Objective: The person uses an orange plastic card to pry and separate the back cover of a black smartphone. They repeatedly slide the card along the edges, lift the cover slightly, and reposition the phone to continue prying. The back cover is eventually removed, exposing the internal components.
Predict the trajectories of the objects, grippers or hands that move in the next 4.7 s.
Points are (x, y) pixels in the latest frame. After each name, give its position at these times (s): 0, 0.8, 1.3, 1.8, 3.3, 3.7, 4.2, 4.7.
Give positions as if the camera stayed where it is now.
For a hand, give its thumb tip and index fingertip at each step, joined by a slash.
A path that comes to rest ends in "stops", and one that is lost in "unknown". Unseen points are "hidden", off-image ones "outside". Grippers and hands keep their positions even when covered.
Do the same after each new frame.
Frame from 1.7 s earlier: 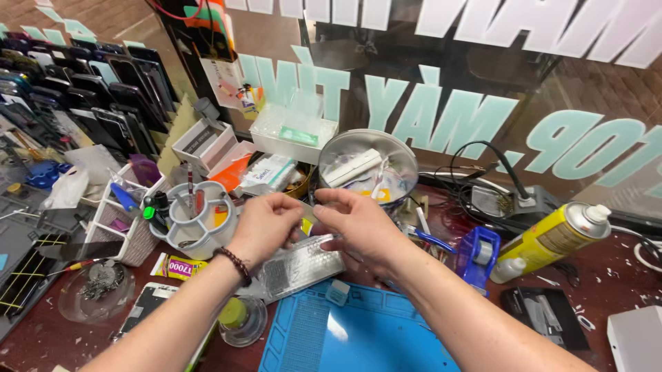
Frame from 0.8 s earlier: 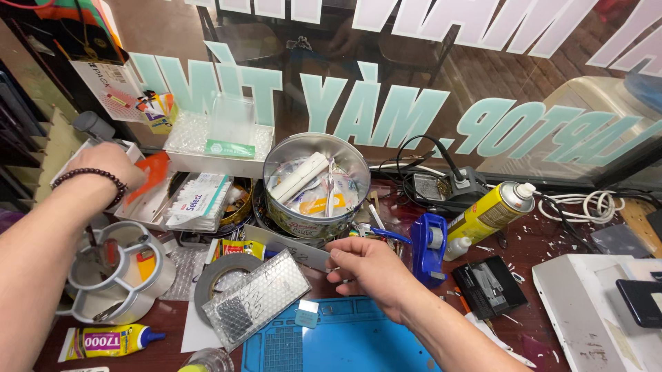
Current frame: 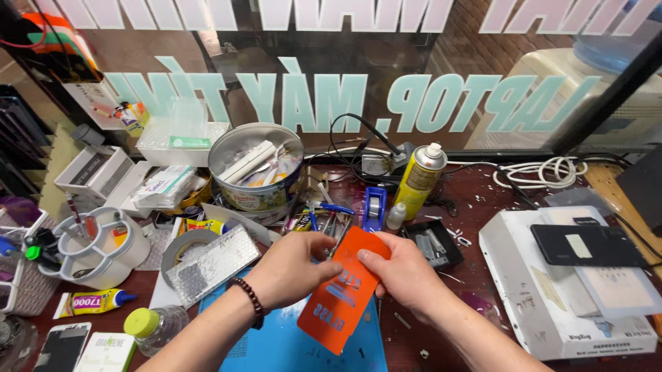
orange plastic card: (343, 289) (481, 329) (559, 288) outside outside outside outside outside
black smartphone: (588, 246) (588, 246) (588, 246) (558, 249) (551, 247) (556, 246) stops
left hand: (336, 268)/(331, 251) (417, 278)/(411, 280) (503, 259)/(483, 239) (585, 267)/(542, 230) (588, 219)/(575, 218) stops
right hand: (360, 255)/(353, 251) (433, 289)/(418, 281) (516, 260)/(502, 263) (612, 230)/(610, 235) (636, 217)/(631, 213) (623, 218)/(628, 216) (621, 218)/(629, 216) (624, 222)/(637, 219)

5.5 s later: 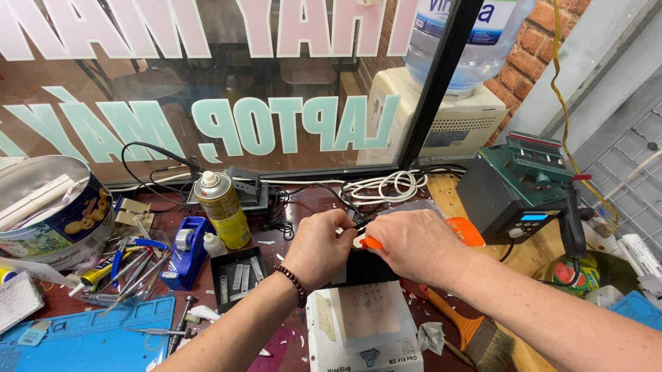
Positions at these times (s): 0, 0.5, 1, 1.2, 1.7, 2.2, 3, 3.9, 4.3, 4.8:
orange plastic card: (429, 236) (425, 234) (424, 229) (422, 237) (421, 241) (426, 240) (422, 239) (422, 243) (423, 242) (392, 225)
black smartphone: (354, 269) (355, 271) (355, 274) (348, 272) (343, 270) (342, 268) (336, 264) (337, 267) (341, 267) (352, 253)
razor blade: hidden hidden (345, 235) (291, 253) (199, 283) hidden hidden (225, 288) (257, 300) (257, 300)
small black box tray: (239, 277) (239, 277) (239, 277) (239, 277) (239, 277) (240, 281) (43, 345) (23, 338) stops
left hand: (351, 233)/(350, 232) (355, 236)/(352, 236) (350, 231)/(352, 234) (337, 217)/(338, 217) (191, 294)/(194, 296) (214, 280)/(216, 270) (43, 367)/(37, 360) (218, 298)/(219, 298) (262, 279)/(266, 257) (336, 250)/(334, 243)
right hand: (372, 248)/(382, 243) (374, 249)/(381, 248) (377, 249)/(376, 248) (368, 253)/(373, 245) (367, 259)/(371, 244) (365, 257)/(377, 244) (365, 252)/(370, 239) (365, 254)/(369, 240) (366, 257)/(368, 244) (375, 239)/(379, 231)

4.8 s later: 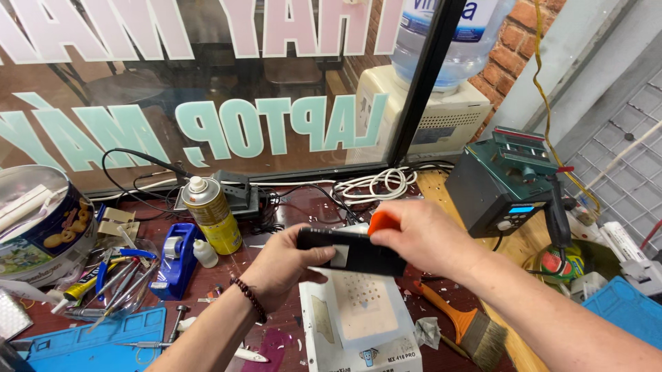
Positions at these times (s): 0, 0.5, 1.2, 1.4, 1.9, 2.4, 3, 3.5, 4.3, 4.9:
orange plastic card: (387, 222) (380, 227) (387, 262) (357, 272) (288, 318) (246, 346) stops
black smartphone: (352, 252) (344, 270) stops
razor blade: (254, 305) (254, 305) (254, 305) (255, 304) (241, 294) (221, 280) (368, 221) (381, 226) (388, 231) (373, 239)
small white dropper bottle: (205, 253) (205, 253) (205, 253) (205, 253) (205, 253) (205, 253) (213, 257) (266, 228) (309, 228) (309, 228)
left hand: (333, 251)/(330, 243) (320, 260)/(315, 260) (244, 281)/(243, 271) (253, 317)/(248, 294) (252, 299)/(241, 291) (220, 285)/(225, 283) (227, 259)/(212, 253) (279, 237)/(274, 221) (299, 240)/(292, 214) (320, 266)/(317, 262)
right hand: (372, 237)/(375, 230) (374, 237)/(369, 219) (369, 209)/(362, 210) (339, 232)/(335, 229) (266, 282)/(265, 262) (229, 279)/(227, 272) (378, 228)/(376, 224) (385, 235)/(382, 230) (392, 239)/(388, 237) (365, 254)/(364, 245)

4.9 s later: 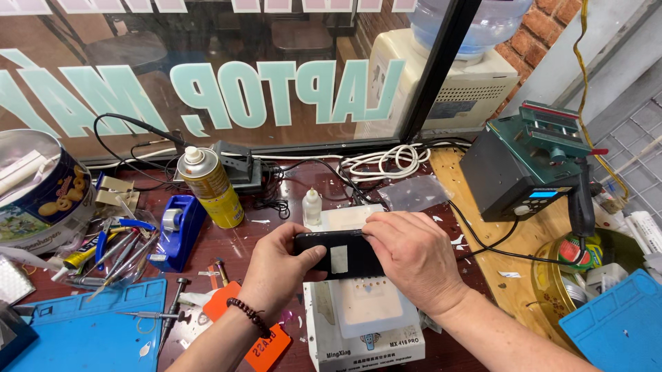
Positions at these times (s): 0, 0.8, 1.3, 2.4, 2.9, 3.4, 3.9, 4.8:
razor blade: (381, 222) (359, 233) (362, 231) (355, 219) stops
small white dropper bottle: (311, 208) (311, 208) (311, 208) (306, 162) (398, 206) (404, 206) (421, 186) (244, 230)
left hand: (322, 248)/(319, 243) (325, 249)/(319, 245) (326, 253)/(320, 248) (328, 237)/(316, 230) (328, 244)/(314, 237) (328, 243)/(314, 235) (328, 243)/(309, 243) (249, 241)/(239, 223)
right hand: (371, 239)/(369, 230) (368, 235)/(372, 230) (371, 237)/(373, 230) (310, 162)/(305, 155) (394, 224)/(384, 196) (396, 224)/(388, 196) (415, 174)/(402, 158) (344, 189)/(340, 171)

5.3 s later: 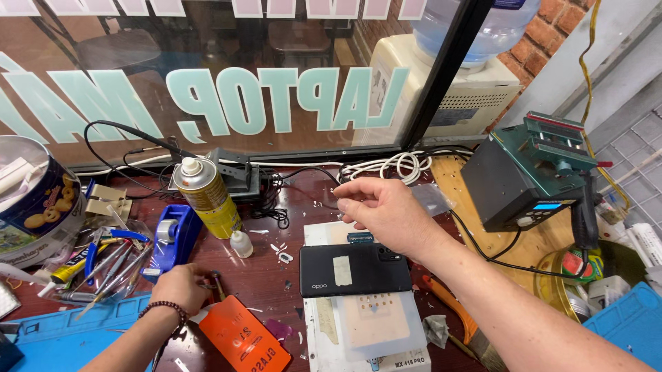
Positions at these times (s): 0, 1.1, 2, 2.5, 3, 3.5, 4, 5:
orange plastic card: (243, 338) (243, 338) (243, 338) (254, 311) (250, 308) (441, 303) (458, 234) (441, 263)
black smartphone: (355, 270) (355, 270) (355, 270) (355, 270) (355, 270) (355, 270) (353, 270) (370, 264)
razor blade: (360, 238) (360, 238) (360, 238) (360, 238) (360, 238) (360, 238) (360, 238) (374, 232)
left hand: (210, 288)/(204, 277) (218, 298)/(206, 296) (213, 286)/(207, 283) (237, 291)/(232, 296) (227, 265)/(225, 266) (308, 207)/(308, 198) (335, 251)/(310, 209) (371, 260)/(358, 228)
right hand: (342, 205)/(335, 196) (343, 215)/(336, 210) (354, 210)/(345, 204) (350, 226)/(343, 221) (312, 244)/(305, 224) (334, 247)/(326, 240) (409, 214)/(399, 212) (400, 251)/(396, 244)

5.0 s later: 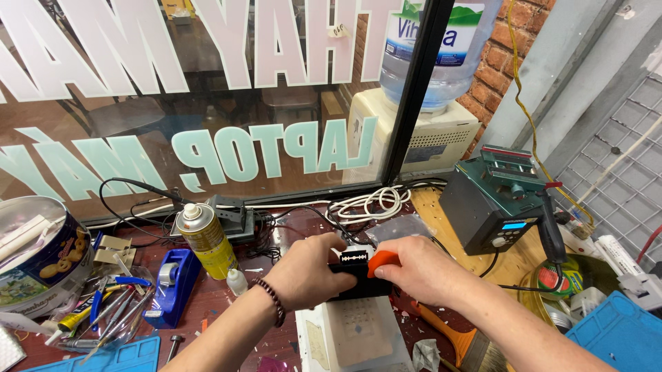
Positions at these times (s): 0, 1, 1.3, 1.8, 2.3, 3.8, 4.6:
orange plastic card: (398, 271) (404, 274) (405, 272) (404, 258) (408, 254) (410, 267) (413, 253)
razor blade: (353, 256) (346, 249) (345, 249) (346, 250) hidden (298, 264) hidden
left hand: (351, 281)/(340, 255) (341, 258)/(341, 257) (341, 257)/(341, 258) (339, 259)/(339, 259) (329, 236)/(330, 239) (292, 266)/(291, 263) (308, 283)/(309, 282)
right hand: (379, 272)/(375, 267) (357, 263)/(362, 262) (358, 261)/(362, 263) (357, 269)/(363, 260) (354, 271)/(360, 263) (356, 275)/(363, 269) (361, 264)/(363, 252)

